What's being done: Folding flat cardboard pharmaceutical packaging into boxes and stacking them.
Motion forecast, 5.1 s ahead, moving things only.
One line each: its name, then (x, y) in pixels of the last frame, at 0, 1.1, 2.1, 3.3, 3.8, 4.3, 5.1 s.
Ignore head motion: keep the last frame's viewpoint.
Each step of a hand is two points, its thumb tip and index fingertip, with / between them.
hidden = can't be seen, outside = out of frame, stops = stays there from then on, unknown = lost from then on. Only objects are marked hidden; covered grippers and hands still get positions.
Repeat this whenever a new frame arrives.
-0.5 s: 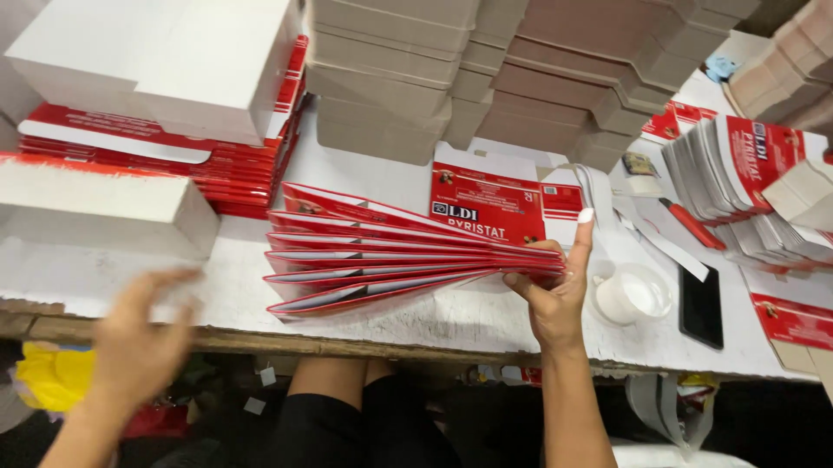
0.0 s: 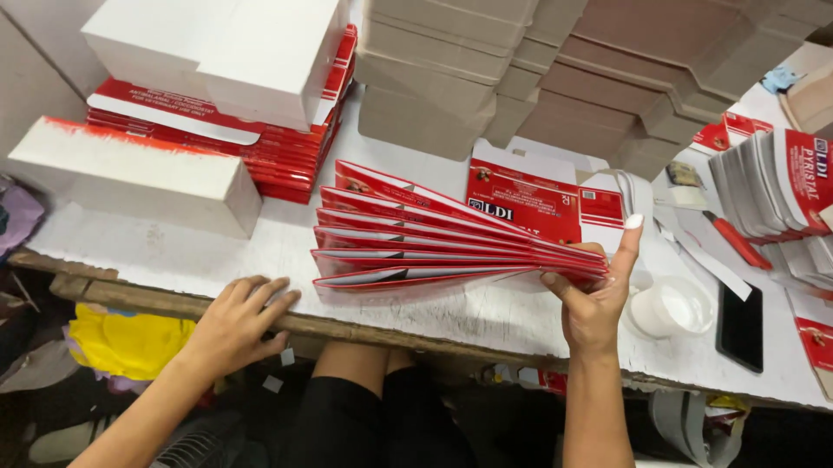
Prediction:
bundle of folded red cartons: (449, 242) (454, 247) (476, 297) (407, 315) (407, 328) (345, 249) (345, 249)
red and white Pyristat carton: (531, 202) (531, 202) (531, 202) (531, 202) (530, 212) (450, 308) (381, 356)
left hand: (284, 333)/(293, 290) (339, 274)/(354, 257) (388, 298)/(374, 262) (404, 306)/(403, 268) (415, 328)/(421, 301) (325, 264)/(385, 249) (301, 274)/(322, 269)
right hand: (546, 274)/(638, 219) (545, 278)/(639, 220) (585, 295)/(637, 254) (483, 285)/(504, 248) (540, 273)/(538, 215) (497, 377)/(486, 352) (517, 298)/(548, 263)

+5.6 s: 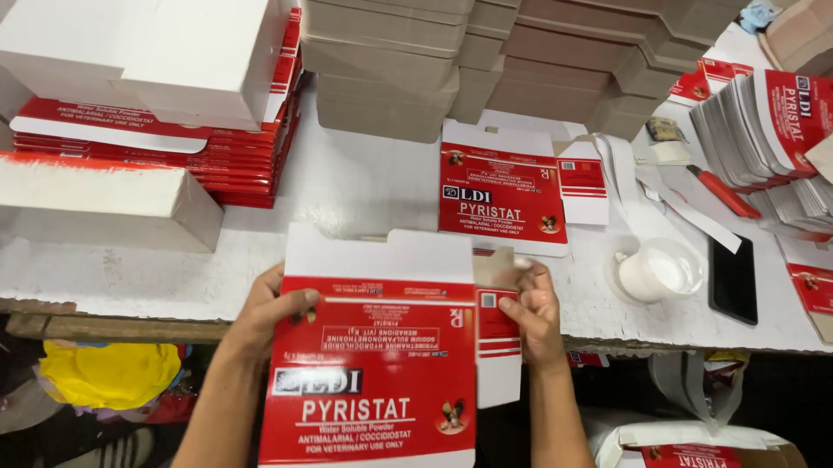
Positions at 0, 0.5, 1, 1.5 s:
red and white Pyristat carton: (377, 354) (386, 336) stops
left hand: (308, 287)/(311, 278) (367, 321)/(321, 267) (369, 314)/(315, 267) (370, 313)/(315, 275)
right hand: (502, 297)/(510, 267) (496, 292)/(515, 245) (395, 302)/(390, 251) (412, 276)/(395, 236)

